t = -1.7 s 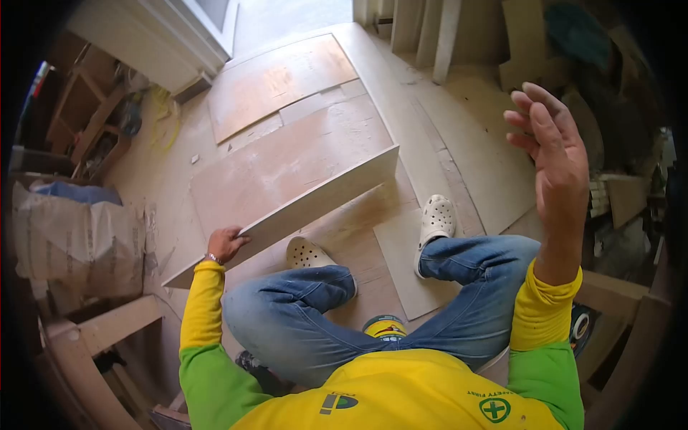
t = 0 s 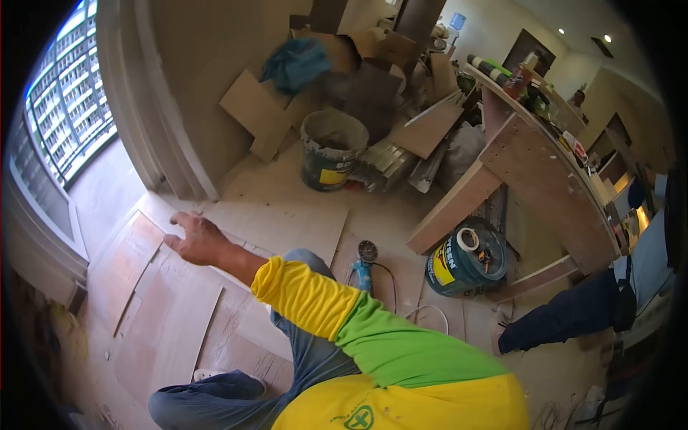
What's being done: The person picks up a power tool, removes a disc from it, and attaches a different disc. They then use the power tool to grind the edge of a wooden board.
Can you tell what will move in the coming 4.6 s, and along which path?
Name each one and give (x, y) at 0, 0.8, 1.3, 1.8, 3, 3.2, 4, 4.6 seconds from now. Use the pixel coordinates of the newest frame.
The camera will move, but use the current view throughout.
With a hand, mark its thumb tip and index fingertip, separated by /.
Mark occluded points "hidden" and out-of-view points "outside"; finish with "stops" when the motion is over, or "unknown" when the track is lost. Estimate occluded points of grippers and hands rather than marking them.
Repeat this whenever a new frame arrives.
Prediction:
teal angle grinder: (363, 275) (363, 275) (363, 275) (363, 275) (365, 268) (357, 262) (209, 311) (232, 305)
perforated metal cutting disc: (368, 250) (368, 250) (368, 250) (368, 250) (370, 247) (362, 231) (203, 247) (202, 225)
right hand: (167, 235)/(174, 217) (175, 218)/(184, 202) (165, 214)/(174, 198) (186, 193)/(190, 180) (356, 282)/(358, 285) (359, 281)/(358, 280) (268, 364)/(257, 335) (162, 265)/(186, 222)

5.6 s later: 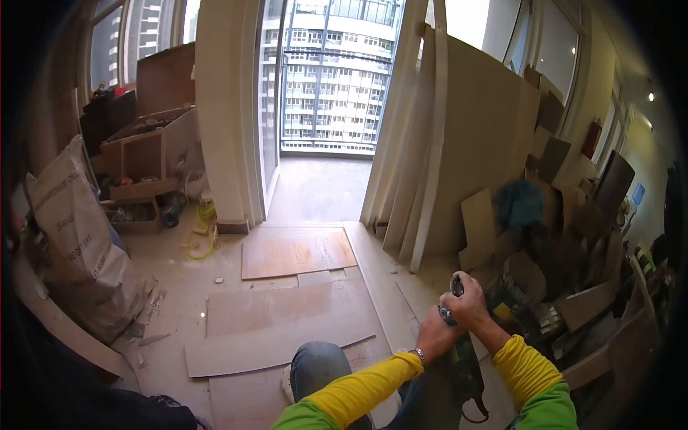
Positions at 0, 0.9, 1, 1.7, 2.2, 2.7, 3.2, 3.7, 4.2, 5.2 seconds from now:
teal angle grinder: (459, 349) (449, 349) (451, 346) (446, 343) (450, 345) (451, 346) (454, 350) (455, 339) (453, 349) (455, 354)
perforated metal cutting disc: (457, 286) (453, 300) (455, 298) (454, 298) (459, 299) (459, 305) (464, 300) (458, 298) (456, 302) (454, 307)
left hand: (470, 321)/(455, 308) (455, 331)/(431, 312) (457, 328)/(433, 311) (454, 328)/(436, 315) (457, 330)/(438, 319) (457, 333)/(439, 312) (461, 333)/(443, 312) (458, 333)/(436, 317) stops
right hand: (444, 294)/(457, 273) (428, 308)/(453, 280) (429, 309)/(453, 278) (432, 309)/(454, 280) (441, 311)/(457, 282) (444, 331)/(451, 282) (445, 306)/(462, 284) (446, 306)/(456, 279) (461, 293)/(462, 287) (462, 306)/(460, 293)

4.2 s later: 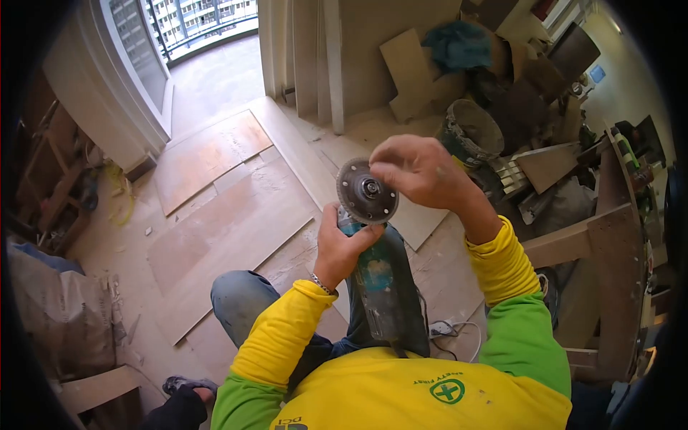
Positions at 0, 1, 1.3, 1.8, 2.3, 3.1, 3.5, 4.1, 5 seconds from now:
teal angle grinder: (375, 274) (376, 276) (376, 276) (377, 275) (358, 268) (373, 267) (370, 267) (369, 266) (381, 269)
perforated metal cutting disc: (368, 191) (368, 197) (371, 194) (427, 178) (441, 291) (436, 293) stops
roll of masking tape: (542, 284) (542, 284) (542, 284) (542, 284) (542, 284) (516, 278) (444, 301) (468, 290) (456, 294)
small metal lock nut: (370, 189) (375, 195) (411, 161) (448, 212) hidden hidden hidden hidden hidden
round metal flange washer: hidden hidden hidden (363, 193) (339, 195) (356, 199) (355, 198) (352, 198) (359, 199)
left hand: (380, 224)/(358, 203) (381, 226)/(359, 205) (382, 226)/(361, 205) (381, 227)/(364, 206) (348, 228)/(358, 210) (362, 229)/(372, 211) (361, 229)/(372, 211) (358, 230)/(370, 213) (378, 231)/(367, 208)
right hand: (376, 173)/(378, 160) (383, 194)/(376, 173) (412, 155)/(408, 142) (452, 180)/(450, 189) (445, 291)/(439, 296) (511, 279)/(506, 286) (440, 303)/(437, 310) (466, 290)/(460, 297) (540, 294)/(540, 294)

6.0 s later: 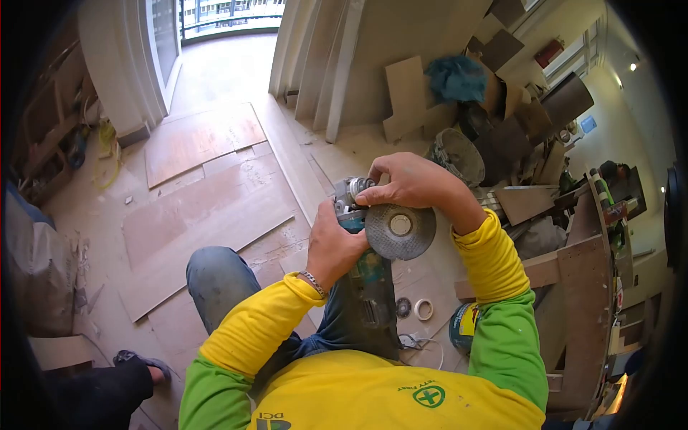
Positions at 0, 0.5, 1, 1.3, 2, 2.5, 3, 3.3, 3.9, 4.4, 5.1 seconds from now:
gray abrasive grinding disc: (400, 226) (419, 216) (406, 220) (406, 214) (360, 188) (359, 188) (359, 189) (355, 189) (360, 188) stops
round metal flange washer: (363, 188) (377, 181) (367, 187) (360, 189) hidden hidden hidden hidden hidden hidden hidden
right hand: (362, 198)/(381, 182) (379, 175)/(382, 189) (373, 180)/(364, 192) (388, 165)/(382, 182) (370, 165)/(371, 165) (403, 158)/(400, 161) (375, 184)/(371, 173) (372, 197)/(361, 184) (374, 191)/(363, 178) (373, 195)/(362, 175) (378, 192)/(375, 178)

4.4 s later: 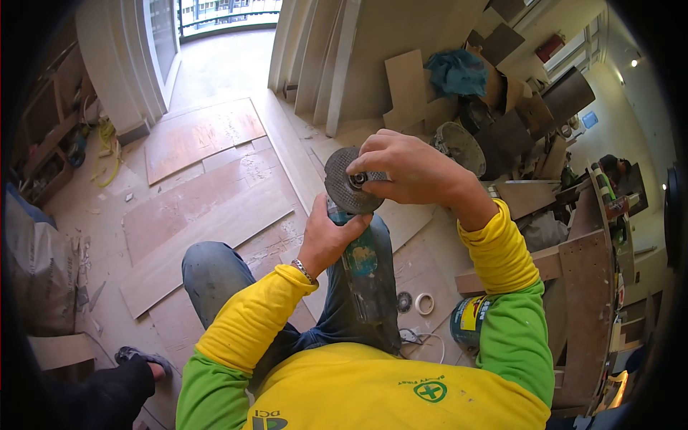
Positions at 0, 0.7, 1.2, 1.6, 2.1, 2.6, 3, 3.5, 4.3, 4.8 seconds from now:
right hand: (367, 186)/(356, 166) (373, 183)/(369, 169) (366, 180)/(362, 165) (361, 186)/(359, 169) (364, 182)/(379, 172) (366, 183)/(378, 170) (360, 188)/(373, 169) (378, 188)/(381, 169) (365, 184)/(376, 171) (339, 200)/(327, 155)

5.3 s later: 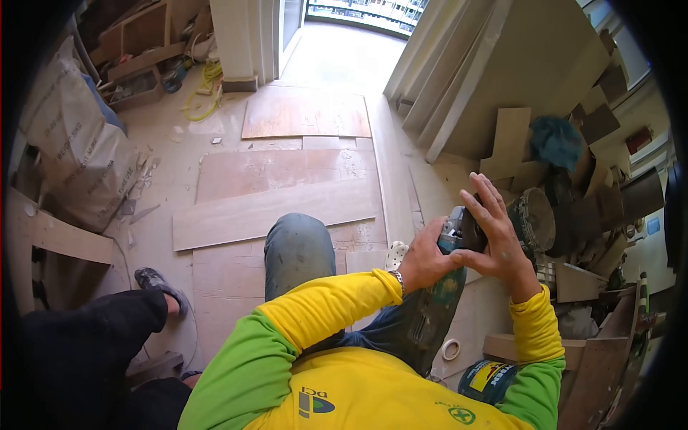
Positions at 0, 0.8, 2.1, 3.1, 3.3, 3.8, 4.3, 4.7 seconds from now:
long light wooden board: (273, 212) (273, 212) (273, 212) (273, 212) (273, 212) (273, 212) (285, 224) (285, 224)
teal angle grinder: (444, 288) (445, 279) (492, 319) (437, 332) (441, 329) hidden hidden hidden
gray abrasive grinding disc: (473, 228) (475, 230) (545, 289) (457, 314) (458, 318) hidden hidden hidden
left hand: (467, 252)/(453, 218) (464, 260)/(454, 215) (484, 317)/(489, 245) (564, 348)/(618, 285) (337, 188)/(338, 136) (269, 189)/(264, 178) (295, 195)/(290, 183) (300, 188)/(287, 183)
right hand: (455, 246)/(467, 188) (464, 235)/(476, 195) (478, 344)/(474, 317) (432, 327)/(431, 331) (432, 331)/(430, 336) (463, 320)/(467, 319) (470, 260)/(485, 252) (473, 263)/(486, 254)

